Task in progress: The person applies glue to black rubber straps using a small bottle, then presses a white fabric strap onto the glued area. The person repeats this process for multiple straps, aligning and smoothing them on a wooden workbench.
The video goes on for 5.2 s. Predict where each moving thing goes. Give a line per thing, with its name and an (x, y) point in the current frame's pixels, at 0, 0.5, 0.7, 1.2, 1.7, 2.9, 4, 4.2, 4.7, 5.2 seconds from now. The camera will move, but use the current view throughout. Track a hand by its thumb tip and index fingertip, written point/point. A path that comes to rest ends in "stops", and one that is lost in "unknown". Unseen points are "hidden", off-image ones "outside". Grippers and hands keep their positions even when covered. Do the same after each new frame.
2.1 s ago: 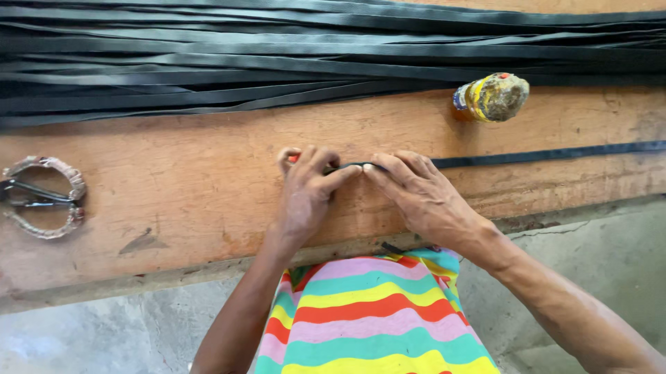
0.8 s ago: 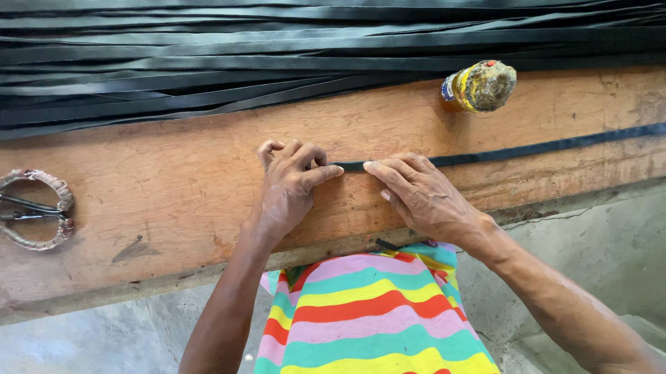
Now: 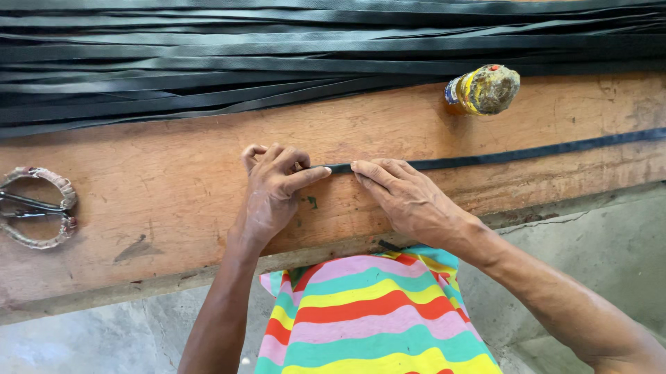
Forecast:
small bottle with yellow label: (483, 90) (483, 90) (483, 90) (483, 90) (483, 90) (483, 90) (332, 150) (278, 149) (328, 154) (315, 79)
long black rubber strap: (470, 161) (469, 163) (468, 163) (453, 163) (448, 163) (434, 160) (451, 151) stops
left hand: (298, 182)/(327, 173) (301, 190)/(328, 176) (293, 187)/(321, 174) (278, 191)/(308, 179) (290, 183)/(295, 174) (278, 166)/(276, 158) (376, 216)/(384, 189) (378, 215)/(381, 198) (375, 216)/(374, 190) (380, 212)/(379, 185)
right hand: (384, 204)/(358, 173) (376, 202)/(349, 171) (362, 203)/(338, 172) (366, 203)/(337, 175) (355, 203)/(315, 170) (423, 166)/(448, 145) (335, 165)/(326, 120) (287, 167)/(267, 124) (321, 178)/(311, 129) (310, 115)/(313, 59)

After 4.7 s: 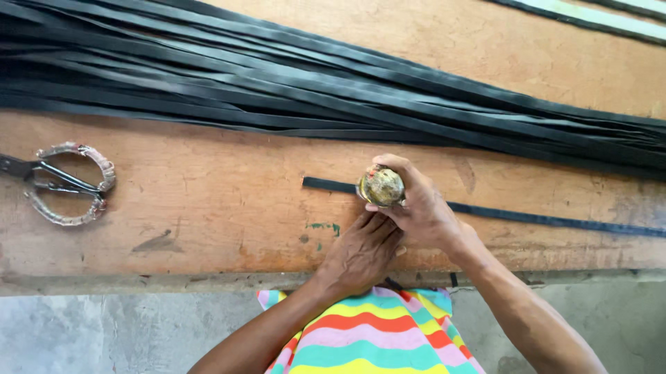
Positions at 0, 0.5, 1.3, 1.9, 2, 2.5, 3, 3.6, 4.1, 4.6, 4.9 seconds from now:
small bottle with yellow label: (381, 187) (387, 123) (379, 197) (468, 197) (385, 198) (454, 203) (456, 213) (378, 206) (557, 225) (406, 208) (512, 211)
long black rubber strap: (477, 210) (477, 210) (486, 218) (511, 210) (471, 210) (494, 219) (494, 217) (463, 222) (424, 205) (441, 207) (428, 207)
left hand: (397, 251)/(399, 227) (404, 248)/(408, 224) (316, 183)/(311, 181) (285, 179)/(283, 166) (285, 183)/(282, 166) (283, 184)/(274, 172) (279, 182)/(271, 173) (276, 180)/(268, 173) (208, 174)/(221, 163) (307, 189)/(297, 180) (306, 190)/(297, 184)
right hand: (362, 205)/(367, 162) (368, 150)/(385, 106) (360, 213)/(386, 173) (429, 210)/(472, 184) (362, 214)/(395, 179) (410, 212)/(450, 179) (419, 219)/(457, 190) (360, 221)/(381, 181) (504, 225)/(557, 216) (378, 222)/(406, 187) (457, 213)/(503, 187)

